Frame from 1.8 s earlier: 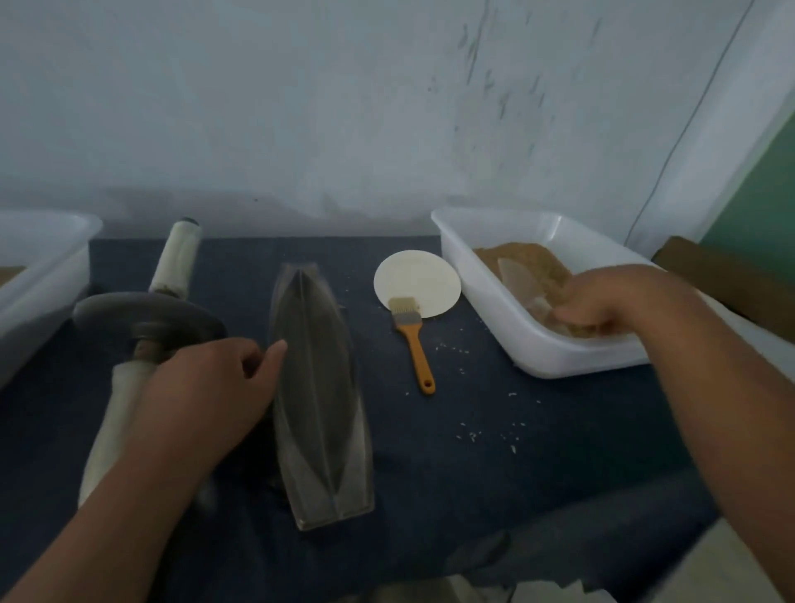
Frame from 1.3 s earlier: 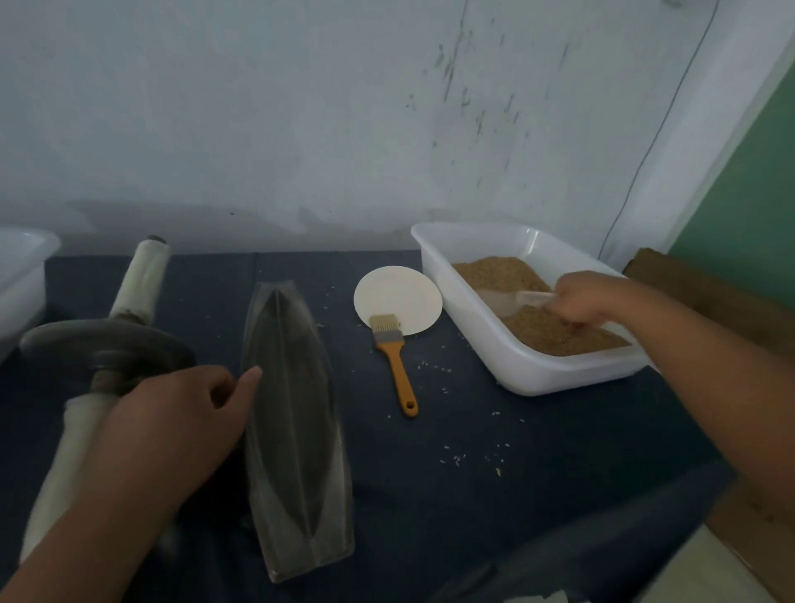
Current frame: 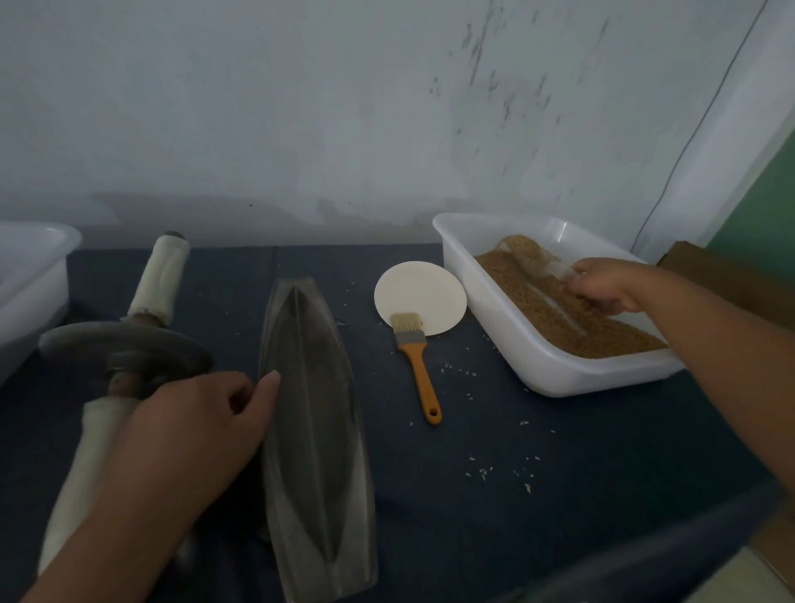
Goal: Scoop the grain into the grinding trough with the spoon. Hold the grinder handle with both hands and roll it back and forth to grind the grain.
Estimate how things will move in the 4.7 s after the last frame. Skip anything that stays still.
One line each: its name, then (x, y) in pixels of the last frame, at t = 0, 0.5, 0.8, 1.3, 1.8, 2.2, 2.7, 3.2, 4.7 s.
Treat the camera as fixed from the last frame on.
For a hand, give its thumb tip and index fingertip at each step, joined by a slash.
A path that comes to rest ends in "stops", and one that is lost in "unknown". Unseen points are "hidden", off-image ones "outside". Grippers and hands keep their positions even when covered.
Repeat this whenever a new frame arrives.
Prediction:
clear plastic scoop: (542, 262) (542, 245) (543, 251) (399, 340) (362, 362) (372, 437) (430, 260) (530, 302) (518, 296)
metal grinding wheel with wrapped handles: (125, 351) (125, 351) (125, 351) (125, 351) (125, 351) (125, 351) (125, 351) (125, 351) (204, 283)
left hand: (277, 373)/(239, 428) (275, 373)/(247, 426) (273, 373)/(238, 425) (260, 371)/(241, 422) (261, 372)/(245, 423) (260, 371)/(243, 424) (268, 368)/(243, 424) (267, 372)/(238, 425) (99, 363)/(76, 335)
right hand: (562, 292)/(563, 289) (561, 273)/(560, 264) (570, 282)/(567, 272) (453, 346)/(448, 351) (403, 352)/(401, 343) (438, 401)/(414, 415) (493, 282)/(486, 257) (531, 322)/(554, 328) (331, 315)/(316, 201)

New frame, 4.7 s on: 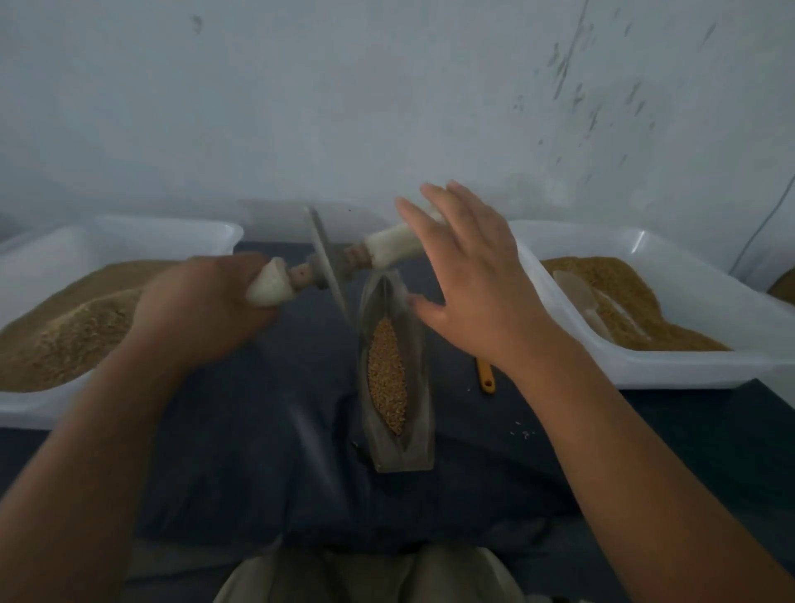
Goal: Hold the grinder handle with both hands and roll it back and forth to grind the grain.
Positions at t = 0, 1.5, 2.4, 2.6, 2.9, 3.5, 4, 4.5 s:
metal grinding wheel with wrapped handles: (329, 265) (402, 355) (397, 316) (395, 316) (399, 342) (399, 339) (400, 361) (392, 349)
left hand: (271, 309)/(262, 290) (334, 361)/(315, 361) (346, 318)/(325, 316) (346, 328)/(323, 326) (334, 352)/(312, 354) (341, 342)/(318, 346) (330, 366)/(307, 367) (325, 369)/(308, 370)
right hand: (414, 291)/(411, 210) (464, 371)/(479, 373) (440, 321)/(463, 333) (441, 317)/(461, 327) (448, 352)/(470, 358) (453, 357)/(470, 361) (468, 393)/(478, 390) (455, 358)/(471, 358)

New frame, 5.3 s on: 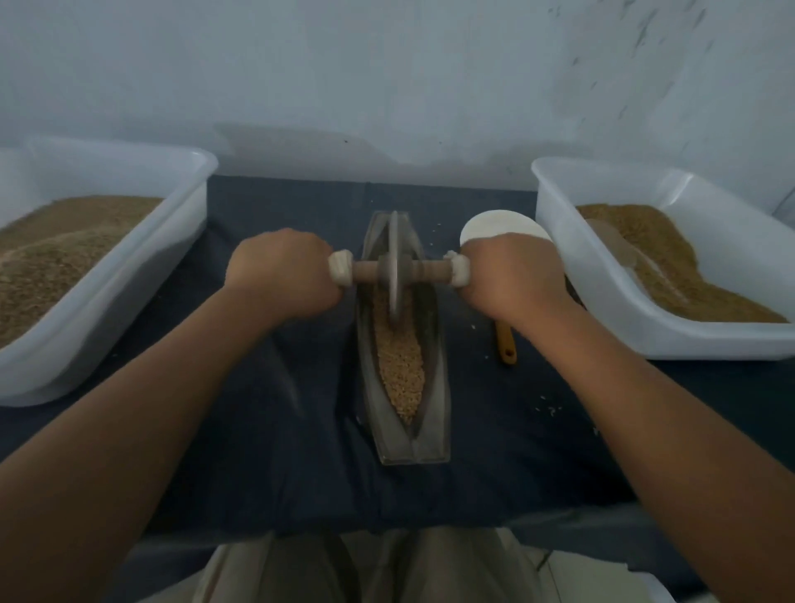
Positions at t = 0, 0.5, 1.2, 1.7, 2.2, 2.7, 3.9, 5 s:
metal grinding wheel with wrapped handles: (395, 270) (405, 298) (392, 267) (402, 288) (396, 309) (410, 316) (395, 312) (412, 324)
left hand: (334, 277)/(312, 283) (335, 297)/(303, 304) (334, 272)/(310, 281) (341, 282)/(309, 292) (322, 327)/(296, 329) (327, 321)/(301, 319) (321, 341)/(293, 340) (323, 334)/(295, 331)
right hand: (455, 273)/(473, 282) (466, 314)/(489, 320) (453, 271)/(472, 277) (459, 301)/(483, 309) (465, 311)/(488, 317) (479, 350)/(490, 351) (470, 316)/(493, 322) (486, 358)/(504, 351)

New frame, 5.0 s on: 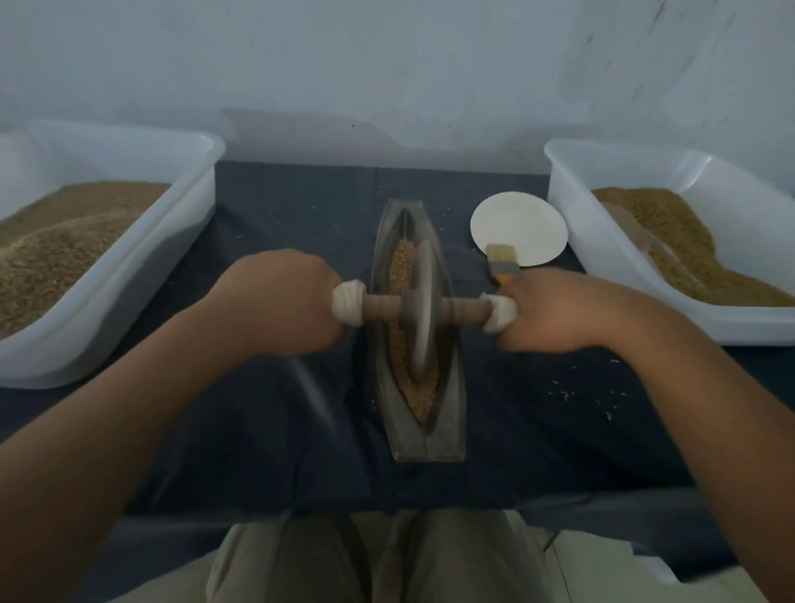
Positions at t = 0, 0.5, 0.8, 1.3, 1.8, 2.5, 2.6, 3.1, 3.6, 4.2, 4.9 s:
metal grinding wheel with wrapped handles: (424, 308) (418, 317) (412, 239) (414, 260) (418, 285) (416, 239) (415, 254) (406, 238) (408, 230) (404, 233) (405, 278)
left hand: (334, 318)/(306, 315) (330, 335)/(300, 334) (355, 246)/(328, 251) (355, 261)/(323, 267) (342, 293)/(315, 292) (347, 243)/(325, 248) (340, 259)/(321, 264) (343, 252)/(323, 258) (345, 241)/(323, 244) (340, 244)/(320, 249) (338, 284)/(306, 294)
right hand: (499, 342)/(517, 336) (500, 332)/(524, 333) (465, 242)/(489, 254) (471, 267)/(496, 277) (481, 282)/(506, 293) (468, 240)/(490, 260) (477, 257)/(499, 275) (473, 239)/(492, 248) (468, 227)/(487, 243) (467, 231)/(488, 243) (479, 279)/(505, 290)

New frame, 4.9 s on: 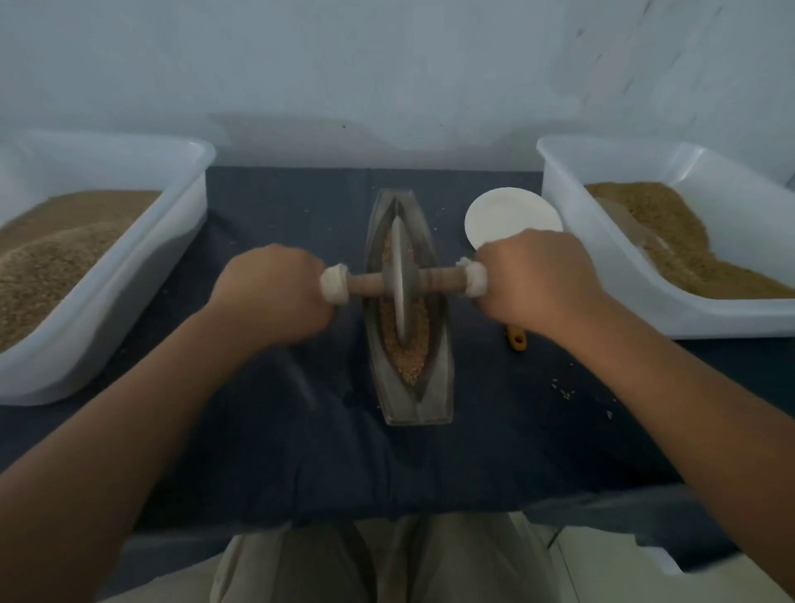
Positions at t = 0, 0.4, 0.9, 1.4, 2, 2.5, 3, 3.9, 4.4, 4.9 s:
metal grinding wheel with wrapped handles: (400, 281) (398, 230) (404, 236) (407, 241) (405, 233) (400, 235) (403, 250) (409, 307) (407, 286) (399, 266)
left hand: (333, 290)/(300, 301) (341, 246)/(320, 252) (338, 246)/(317, 248) (337, 252)/(315, 254) (339, 244)/(320, 246) (336, 251)/(315, 256) (334, 260)/(309, 268) (326, 310)/(285, 322) (329, 293)/(299, 302) (326, 279)/(306, 288)
right hand: (475, 279)/(501, 290) (466, 229)/(482, 240) (459, 231)/(481, 252) (457, 238)/(483, 260) (461, 234)/(481, 247) (459, 234)/(483, 248) (459, 244)/(486, 261) (475, 298)/(510, 306) (470, 274)/(498, 290) (466, 253)/(483, 269)

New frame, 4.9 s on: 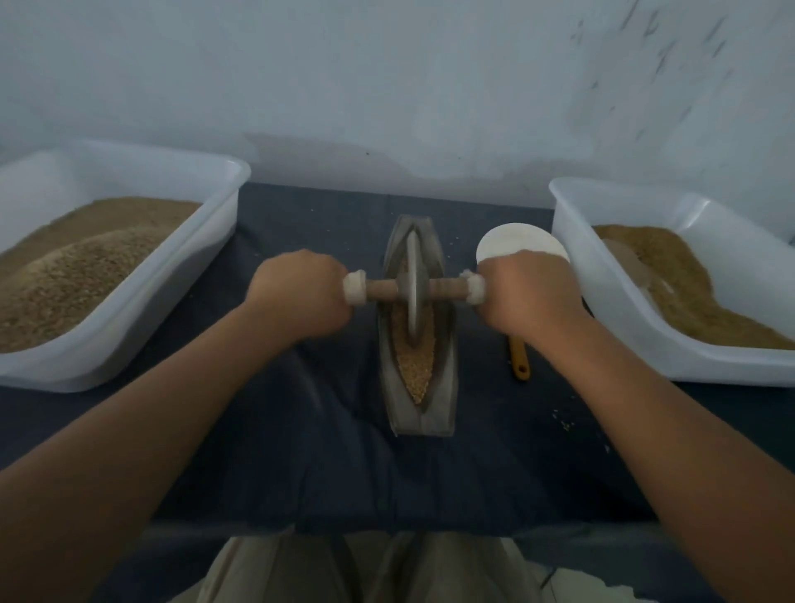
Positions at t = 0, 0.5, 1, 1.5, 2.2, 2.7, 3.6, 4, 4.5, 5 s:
metal grinding wheel with wrapped handles: (412, 288) (409, 262) (414, 266) (413, 301) (418, 267) (417, 304) (416, 281) (420, 283) (416, 335) (426, 337)
left hand: (343, 296)/(323, 303) (351, 273)/(331, 279) (353, 268)/(332, 273) (346, 302)/(317, 313) (355, 271)/(332, 275) (348, 305)/(318, 315) (352, 286)/(326, 293) (356, 276)/(329, 285) (338, 337)/(299, 350) (344, 328)/(305, 334)
right hand: (476, 281)/(492, 298) (472, 259)/(489, 271) (467, 264)/(489, 288) (473, 296)/(498, 313) (468, 261)/(493, 289) (476, 296)/(503, 318) (474, 278)/(498, 299) (473, 284)/(497, 303) (479, 321)/(515, 344) (483, 335)/(513, 348)

